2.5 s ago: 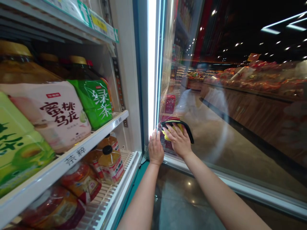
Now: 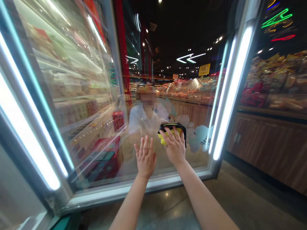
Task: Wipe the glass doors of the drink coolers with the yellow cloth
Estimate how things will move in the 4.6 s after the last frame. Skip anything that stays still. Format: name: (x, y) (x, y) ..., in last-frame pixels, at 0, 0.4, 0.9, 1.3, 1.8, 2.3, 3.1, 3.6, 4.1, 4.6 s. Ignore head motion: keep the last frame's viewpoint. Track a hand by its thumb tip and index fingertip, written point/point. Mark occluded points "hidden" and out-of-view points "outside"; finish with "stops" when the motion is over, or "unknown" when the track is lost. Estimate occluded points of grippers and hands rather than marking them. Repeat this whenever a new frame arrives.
yellow and black cloth: (172, 134) (187, 141) (205, 127) (205, 120) (204, 112) (180, 103) (146, 120) (119, 111) (64, 107) (59, 84)
left hand: (152, 152)/(152, 140) (164, 147)/(167, 135) (174, 139)/(182, 127) (173, 133)/(179, 120) (160, 130)/(162, 115) (144, 131)/(145, 115) (104, 137)/(100, 120) (85, 142)/(73, 125) (69, 143)/(47, 128) (63, 130)/(40, 112)
right hand: (169, 143)/(161, 132) (183, 147)/(181, 134) (206, 124)/(214, 116) (206, 119)/(212, 109) (198, 111)/(206, 102) (170, 110)/(174, 96) (139, 128)/(129, 118) (110, 120)/(99, 108) (52, 119)/(32, 111) (48, 95)/(27, 82)

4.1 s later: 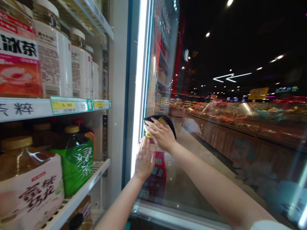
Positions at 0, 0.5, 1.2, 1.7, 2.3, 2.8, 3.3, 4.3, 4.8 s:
yellow and black cloth: (160, 127) (163, 112) (219, 130) (231, 134) (275, 126) outside outside outside (297, 107)
left hand: (154, 152)/(150, 139) (155, 143)/(151, 129) (177, 126)/(180, 111) (189, 129)/(194, 115) (250, 138)/(266, 125) (270, 133)/(292, 118) (274, 130)/(298, 113) (259, 106)/(284, 86) (249, 105)/(269, 86)
right hand: (153, 134)/(145, 126) (156, 118)/(150, 110) (204, 130)/(209, 117) (218, 134)/(224, 122) (258, 132)/(261, 118) (293, 126)/(300, 113) outside (304, 99)/outside (278, 111)/(283, 95)

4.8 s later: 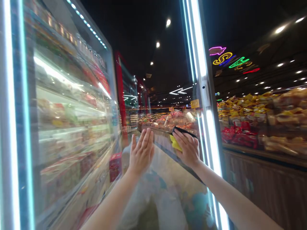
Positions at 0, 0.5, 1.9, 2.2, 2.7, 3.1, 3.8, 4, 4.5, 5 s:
yellow and black cloth: (182, 139) (171, 134) (118, 143) (85, 146) (75, 150) (69, 149) (55, 130) (83, 120) (114, 123) (144, 120)
left hand: (152, 146)/(153, 132) (132, 151)/(133, 136) (76, 172)/(74, 155) (64, 178)/(53, 162) (54, 186)/(42, 169) (42, 177)/(19, 163) (44, 161)/(22, 147) (51, 157)/(31, 142) (83, 151)/(76, 134) (116, 141)/(112, 125)
right hand: (175, 144)/(172, 132) (162, 141)/(158, 129) (108, 152)/(97, 145) (73, 155)/(61, 146) (59, 163)/(43, 154) (53, 160)/(35, 152) (45, 140)/(30, 133) (70, 128)/(64, 114) (104, 128)/(100, 114) (136, 122)/(135, 109)

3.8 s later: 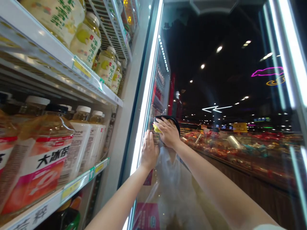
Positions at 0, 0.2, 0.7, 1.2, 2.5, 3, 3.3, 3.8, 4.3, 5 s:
yellow and black cloth: (166, 126) (184, 123) (207, 130) (233, 133) (286, 139) outside outside outside outside outside
left hand: (156, 145)/(152, 132) (158, 144)/(156, 130) (180, 146)/(183, 132) (205, 145)/(213, 132) (246, 150)/(260, 137) (276, 163)/(288, 147) (284, 162)/(300, 148) (289, 164)/(300, 149) (294, 187)/(302, 170) (291, 202)/(304, 186)
right hand: (160, 131)/(154, 124) (174, 127)/(173, 116) (197, 132)/(197, 121) (224, 134)/(224, 122) (273, 142)/(273, 129) outside/(296, 151) outside outside/(306, 122) outside outside

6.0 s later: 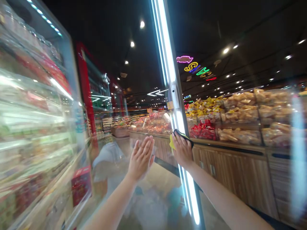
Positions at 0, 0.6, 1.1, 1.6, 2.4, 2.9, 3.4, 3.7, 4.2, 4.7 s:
yellow and black cloth: (180, 140) (173, 122) (161, 103) (174, 91) (164, 50) (167, 59) (165, 51) (161, 30) (161, 34) (156, 52)
left hand: (154, 154)/(155, 141) (153, 149)/(154, 135) (148, 127)/(150, 112) (155, 110)/(160, 99) (150, 94)/(157, 85) (151, 89)/(157, 80) (156, 82)/(161, 71) (156, 76)/(161, 65) (148, 77)/(152, 67) (128, 77)/(135, 65)
right hand: (175, 143)/(170, 132) (170, 128)/(169, 115) (159, 109)/(153, 96) (174, 97)/(166, 90) (164, 56)/(159, 46) (168, 66)/(163, 56) (165, 56)/(161, 45) (160, 38)/(155, 27) (158, 41)/(153, 31) (153, 58)/(149, 49)

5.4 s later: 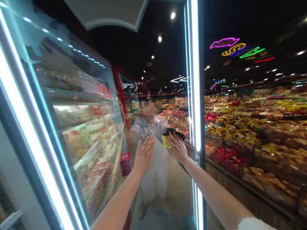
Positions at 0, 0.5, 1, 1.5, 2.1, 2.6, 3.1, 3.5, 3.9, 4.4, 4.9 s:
yellow and black cloth: (173, 137) (167, 133) (161, 136) (148, 142) (137, 148) (122, 152) (107, 157) (94, 160) (82, 141) (86, 127) (114, 122)
left hand: (151, 153)/(156, 141) (143, 152)/(148, 139) (133, 155)/(135, 142) (120, 158)/(123, 144) (106, 162)/(108, 147) (90, 170)/(91, 154) (78, 177)/(79, 161) (70, 182)/(67, 166) (62, 179)/(54, 166) (64, 170)/(57, 155) (90, 148)/(81, 137)
right hand: (172, 146)/(166, 137) (164, 141)/(158, 132) (156, 144)/(153, 135) (142, 149)/(134, 141) (136, 154)/(127, 148) (119, 161)/(107, 155) (100, 166)/(89, 162) (85, 172)/(73, 168) (72, 150)/(61, 144) (75, 135)/(66, 123) (105, 128)/(102, 116)

